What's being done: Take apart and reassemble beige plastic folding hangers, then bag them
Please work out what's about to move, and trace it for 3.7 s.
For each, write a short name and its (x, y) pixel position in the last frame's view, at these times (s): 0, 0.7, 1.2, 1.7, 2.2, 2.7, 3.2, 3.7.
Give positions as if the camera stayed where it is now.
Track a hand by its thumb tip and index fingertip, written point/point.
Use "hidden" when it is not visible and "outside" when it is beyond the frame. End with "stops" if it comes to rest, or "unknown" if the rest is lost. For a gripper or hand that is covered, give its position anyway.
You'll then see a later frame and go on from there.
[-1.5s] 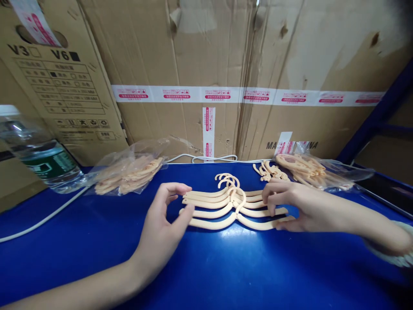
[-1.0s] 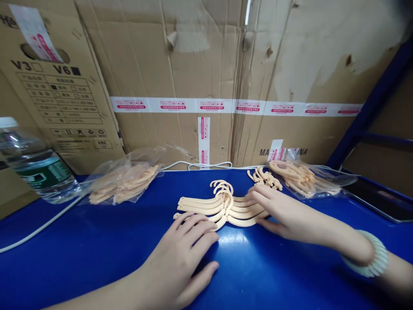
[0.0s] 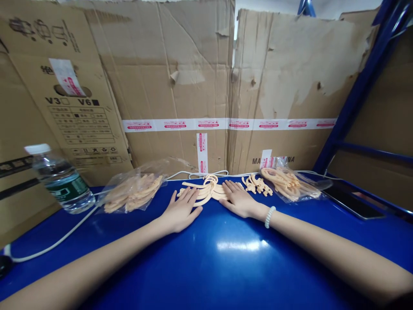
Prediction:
beige folding hanger: (210, 187) (213, 196) stops
beige folding hanger: (210, 183) (213, 192) stops
left hand: (202, 207)/(200, 191) (197, 215)/(205, 211) (191, 222)/(196, 216) (190, 221)/(196, 212) (190, 223)/(197, 215) (188, 220)/(195, 212) (191, 221)/(196, 213) (195, 226)/(201, 216)
right hand: (219, 200)/(222, 184) (235, 204)/(237, 201) (236, 197)/(236, 188) (245, 182)/(245, 175) (252, 177)/(253, 170) (264, 173)/(262, 176) (262, 179)/(258, 180) (248, 193)/(247, 186)

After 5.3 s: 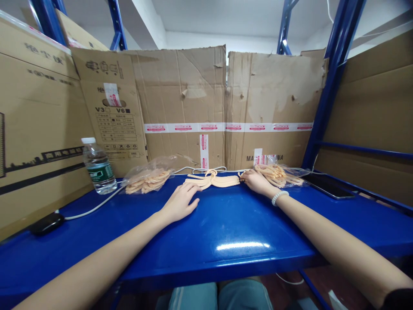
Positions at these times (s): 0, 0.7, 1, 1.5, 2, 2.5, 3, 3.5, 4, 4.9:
beige folding hanger: (212, 183) (212, 183) (212, 183) (210, 183) (208, 187) (211, 208) (209, 208) (209, 209) (210, 213) (209, 206)
beige hanger end piece: hidden hidden hidden (239, 171) (250, 177) (268, 196) (263, 197) (264, 198) (263, 197) (266, 198)
left hand: (198, 198)/(203, 193) (195, 197)/(200, 189) (195, 198)/(199, 191) (200, 193)/(201, 187) (191, 198)/(194, 201) (193, 219)/(202, 219) stops
right hand: (241, 182)/(239, 177) (240, 178)/(240, 176) (250, 164)/(247, 163) (243, 169)/(241, 168) (256, 191)/(259, 187) (256, 208)/(257, 208) (254, 208)/(256, 212) (255, 208)/(256, 213) (254, 210)/(257, 213) (249, 210)/(255, 213)

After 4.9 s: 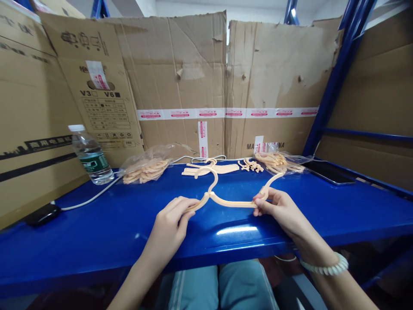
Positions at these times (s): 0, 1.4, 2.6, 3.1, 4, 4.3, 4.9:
beige folding hanger: (209, 195) (214, 188) stops
beige hanger end piece: (268, 185) (267, 196) (261, 187) stops
left hand: (192, 207)/(201, 205) (193, 194)/(196, 195) (182, 174)/(185, 175) (183, 174)/(186, 175) (189, 179)/(190, 173) stops
right hand: (251, 198)/(257, 201) (272, 193)/(271, 195) (260, 154)/(259, 157) (261, 155)/(258, 158) (250, 167)/(249, 164) (249, 167)/(248, 163) (270, 143)/(267, 142)

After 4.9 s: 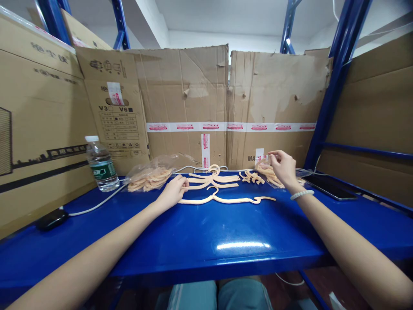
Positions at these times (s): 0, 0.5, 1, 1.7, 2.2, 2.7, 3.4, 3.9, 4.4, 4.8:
beige folding hanger: (212, 183) (211, 175) (211, 175) (212, 177) (212, 177) (213, 178) (212, 178) (212, 198) stops
beige hanger end piece: (265, 158) (257, 169) (247, 164) (255, 175) (253, 176) (253, 176) (255, 170) (260, 198) (266, 205) (266, 202)
left hand: (191, 187)/(190, 183) (188, 183)/(187, 184) (186, 184)/(186, 184) (187, 185)/(187, 185) (187, 186)/(188, 186) (190, 189)/(190, 188) (194, 192)/(194, 194) (187, 203)/(185, 204) (191, 210)/(193, 203) (193, 206)/(195, 204)
right hand: (270, 156)/(267, 155) (255, 166)/(256, 169) (248, 177)/(248, 176) (242, 183)/(245, 182) (241, 185)/(245, 184) (242, 184)/(249, 184) (245, 174)/(245, 175) (260, 197)/(259, 194) (252, 208)/(246, 197) (249, 205)/(249, 203)

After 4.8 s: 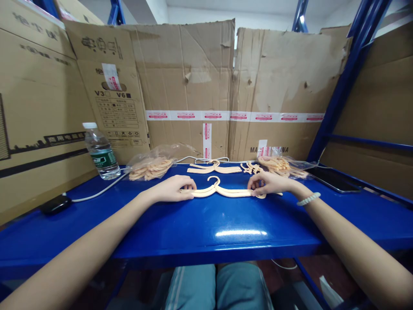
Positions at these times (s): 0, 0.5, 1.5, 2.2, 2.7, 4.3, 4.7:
beige folding hanger: (214, 171) (214, 171) (214, 171) (214, 171) (214, 171) hidden (212, 160)
left hand: (194, 195)/(196, 193) (193, 194)/(196, 191) (187, 182)/(189, 183) (188, 183)/(194, 185) (186, 182)/(194, 185) unknown
right hand: (251, 195)/(250, 193) (251, 194)/(250, 192) (247, 178)/(251, 187) (246, 180)/(250, 187) (247, 180)/(250, 184) (253, 151)/(251, 154) (258, 155)/(251, 160)

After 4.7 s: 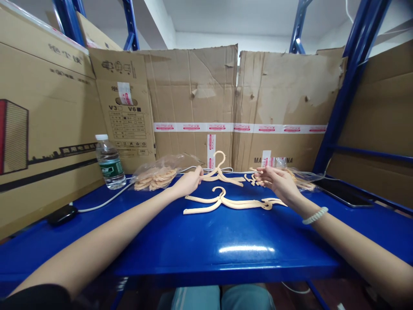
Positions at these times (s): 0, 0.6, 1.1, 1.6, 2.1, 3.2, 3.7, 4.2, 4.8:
beige folding hanger: (217, 171) (214, 186) (215, 187) (218, 189) (216, 182) (220, 199) (221, 199) (217, 194) (218, 195)
beige hanger end piece: (257, 172) (253, 175) (255, 180) (258, 179) (265, 175) (273, 205) hidden hidden hidden
left hand: (205, 181)/(205, 177) (199, 193)/(202, 197) (199, 194)/(202, 197) (202, 195)/(204, 199) (202, 196)/(202, 199) (201, 209)/(200, 209) (202, 205)/(209, 202) (199, 198)/(204, 197) (201, 201)/(204, 201)
right hand: (264, 167)/(257, 171) (249, 190)/(252, 190) (248, 191)/(253, 191) (248, 191)/(256, 189) (261, 175)/(257, 176) (263, 207)/(261, 201) (253, 212)/(252, 205) (247, 202)/(247, 197) (247, 203)/(250, 201)

